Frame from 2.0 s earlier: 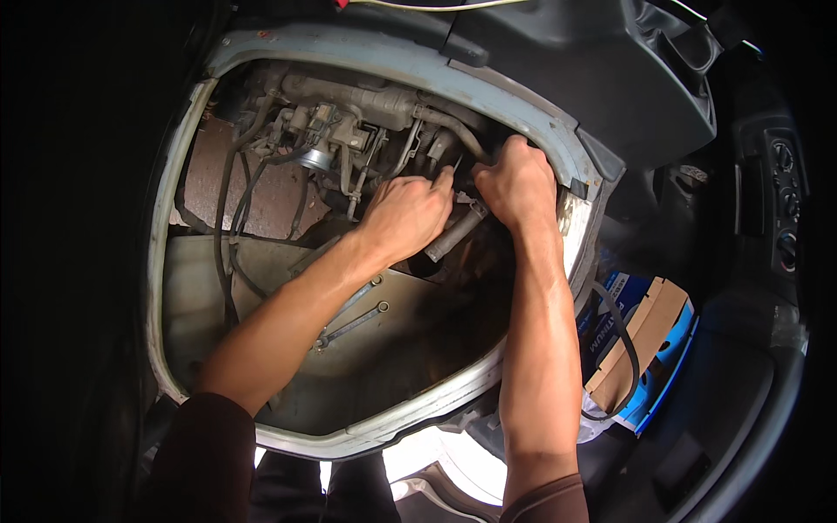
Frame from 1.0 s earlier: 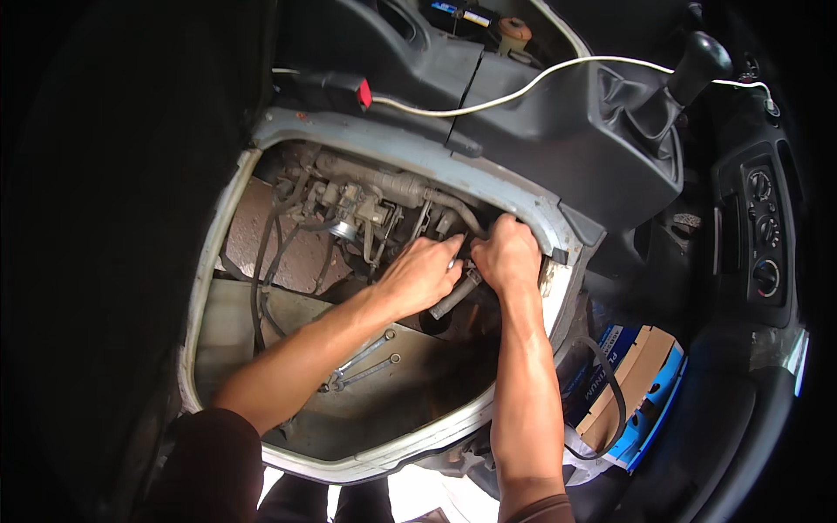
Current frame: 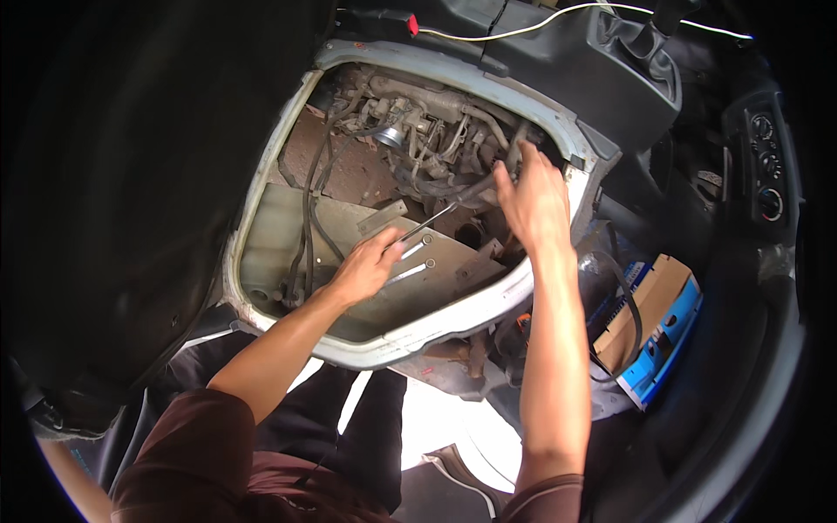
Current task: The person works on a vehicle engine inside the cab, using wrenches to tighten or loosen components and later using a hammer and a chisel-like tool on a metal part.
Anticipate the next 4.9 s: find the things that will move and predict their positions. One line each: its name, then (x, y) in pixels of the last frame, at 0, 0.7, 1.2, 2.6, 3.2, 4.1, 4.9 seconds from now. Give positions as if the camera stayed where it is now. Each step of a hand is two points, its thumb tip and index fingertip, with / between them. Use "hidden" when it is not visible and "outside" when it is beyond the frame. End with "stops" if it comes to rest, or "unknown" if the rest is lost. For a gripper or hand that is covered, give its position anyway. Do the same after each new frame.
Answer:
long silver wrench: (421, 226) (346, 292) (369, 278) (367, 275) (370, 274) (380, 243) (454, 188)
left hand: (398, 243)/(398, 238) (354, 299)/(347, 296) (355, 297)/(349, 295) (355, 292)/(346, 281) (355, 291)/(349, 278) (368, 266)/(363, 253) (484, 171)/(481, 152)
right hand: (502, 165)/(526, 146) (481, 379)/(475, 378) (569, 420)/(574, 391) outside unknown

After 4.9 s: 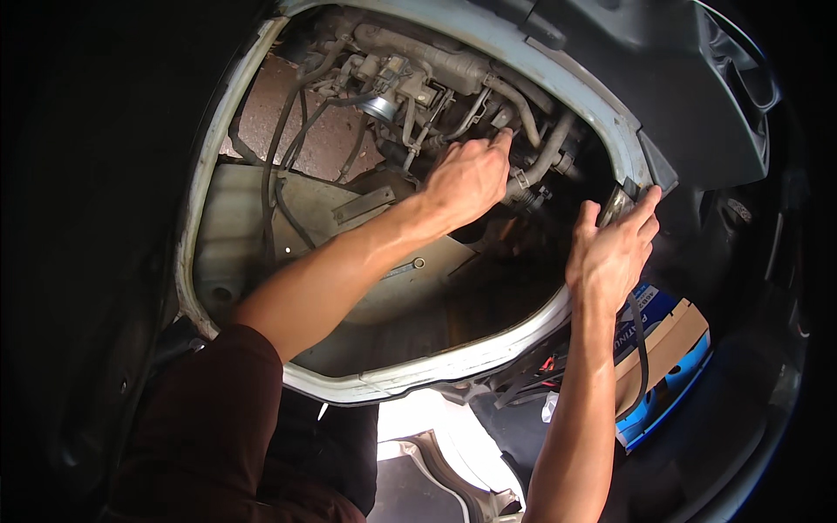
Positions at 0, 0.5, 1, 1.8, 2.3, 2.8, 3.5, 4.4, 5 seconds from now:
long silver wrench: (460, 185) (513, 151) hidden hidden (507, 148) hidden hidden (507, 142) (505, 140)
left hand: (500, 164)/(498, 136) (507, 173)/(505, 149) (504, 166)/(508, 137) (508, 171)/(510, 139) (504, 169)/(507, 138) (517, 156)/(504, 154) (506, 168)/(497, 164) (496, 164)/(502, 133) (495, 165)/(499, 135)

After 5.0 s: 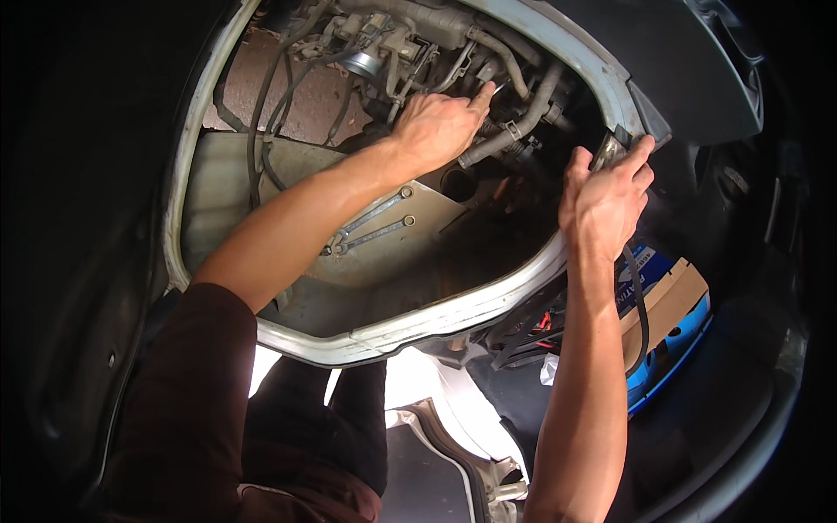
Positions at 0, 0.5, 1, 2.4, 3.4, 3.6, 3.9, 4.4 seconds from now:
long silver wrench: (493, 94) hidden hidden (490, 145) (579, 149) (584, 144) (581, 142) (467, 107)
left hand: (483, 119)/(486, 90) (487, 122)/(496, 98) (480, 115)/(466, 113) (495, 171)/(471, 175) (581, 170)/(566, 163) (591, 166)/(569, 161) (581, 157)/(581, 169) (467, 117)/(450, 126)
right hand: (585, 153)/(650, 144) (584, 156)/(652, 145) (582, 153)/(649, 144) (587, 151)/(649, 144) (610, 143)/(648, 145) (612, 142)/(648, 143) (610, 140)/(649, 143) (604, 141)/(647, 145)

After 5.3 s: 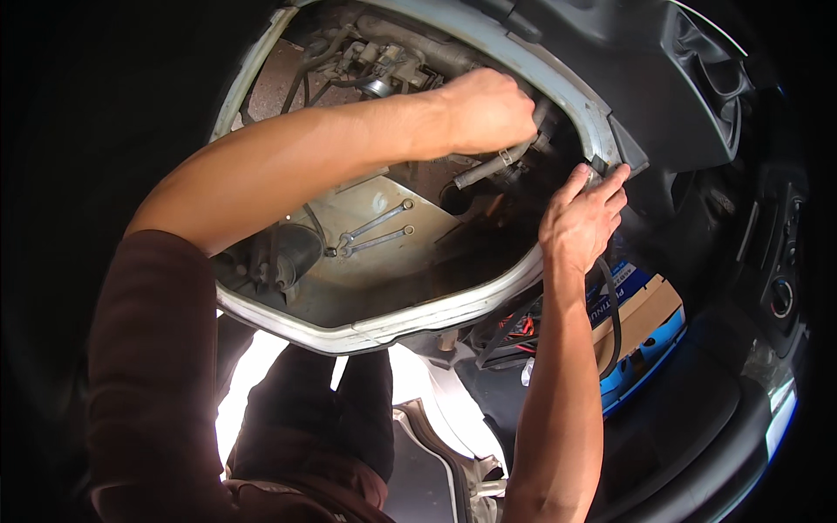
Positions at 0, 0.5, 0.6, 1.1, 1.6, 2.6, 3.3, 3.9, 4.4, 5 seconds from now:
long silver wrench: (483, 130) (492, 128) (487, 123) hidden hidden hidden (476, 175) (545, 176) (524, 155) (505, 138)
grey rubber hose with clamp: (511, 156) (511, 156) (511, 156) (511, 156) (511, 156) (511, 156) (511, 156) (549, 158) (576, 162) (580, 158)
left hand: (492, 128)/(488, 123) (476, 127)/(457, 113) (477, 126)/(461, 109) (482, 129)/(474, 126) (531, 145)/(531, 141) (483, 126)/(477, 122) (488, 188)/(465, 192) (535, 186)/(528, 205) (490, 131)/(481, 126) (485, 134)/(486, 128)

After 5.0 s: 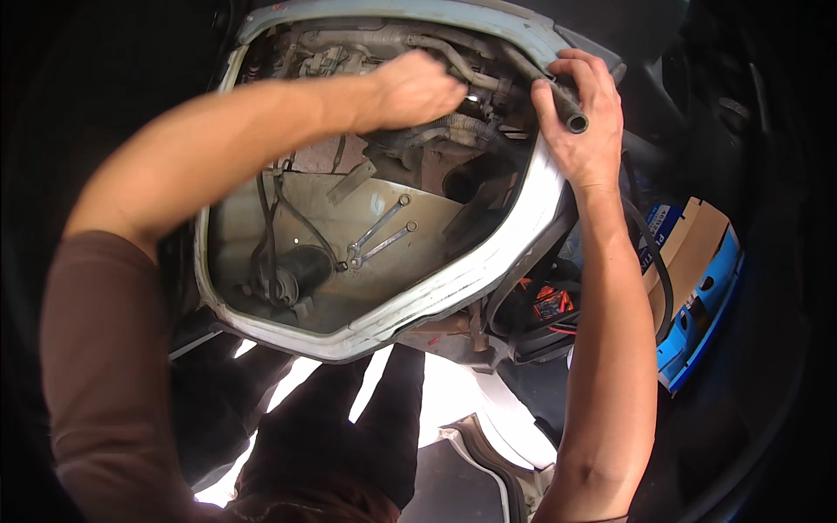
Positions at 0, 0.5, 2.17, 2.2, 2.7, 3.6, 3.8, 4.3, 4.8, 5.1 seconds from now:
left hand: (448, 100)/(449, 95) (445, 109)/(454, 101) (490, 102)/(486, 116) (490, 105)/(484, 117) (485, 104)/(482, 115) (481, 96)/(478, 111) (484, 104)/(478, 115) (485, 105)/(477, 118) (484, 105)/(472, 116) (483, 105)/(471, 112)

